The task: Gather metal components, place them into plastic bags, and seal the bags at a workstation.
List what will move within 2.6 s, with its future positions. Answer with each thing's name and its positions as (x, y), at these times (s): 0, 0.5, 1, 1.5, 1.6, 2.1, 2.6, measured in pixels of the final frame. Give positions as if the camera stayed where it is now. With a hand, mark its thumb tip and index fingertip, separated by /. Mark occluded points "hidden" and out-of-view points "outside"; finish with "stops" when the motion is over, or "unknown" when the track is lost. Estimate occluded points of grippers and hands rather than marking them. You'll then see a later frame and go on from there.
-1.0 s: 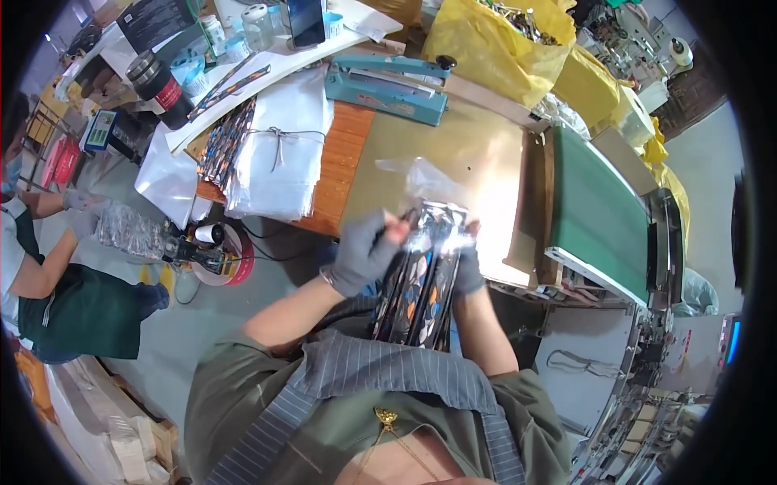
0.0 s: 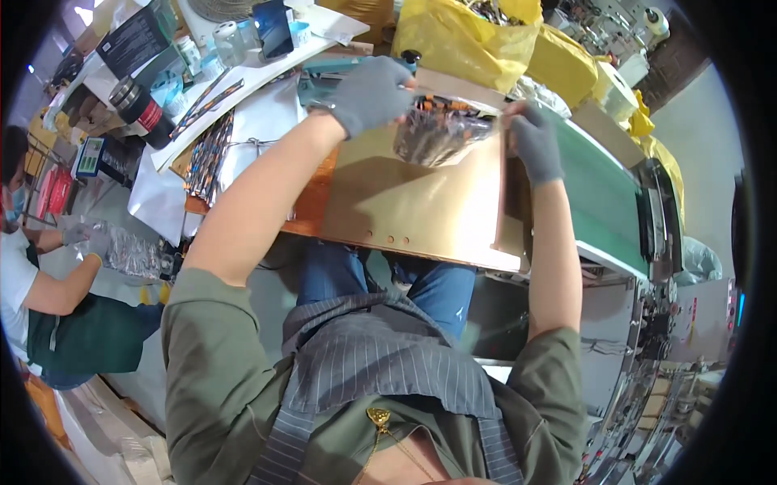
clear plastic bag of patterned strips: (442, 131) (392, 158) (363, 128) (341, 119) (343, 122) (334, 143) (334, 143)
teal heat sealer lever: (347, 65) (347, 65) (348, 49) (349, 67) (346, 66) (348, 52) (348, 52)
small bunch of patterned strips: (209, 102) (209, 102) (209, 102) (209, 102) (209, 102) (204, 112) (363, 161)
left hand: (413, 90)/(414, 94) (420, 119)/(418, 109) (366, 116)/(365, 122) (340, 115)/(342, 113) (342, 114)/(344, 116) (208, 138)/(186, 115) (337, 201)/(339, 209)
right hand: (511, 118)/(503, 118) (445, 114)/(450, 133) (380, 39)/(397, 29) (400, 76)/(407, 80) (402, 76)/(409, 79) (435, 203)/(452, 185) (406, 126)/(399, 130)

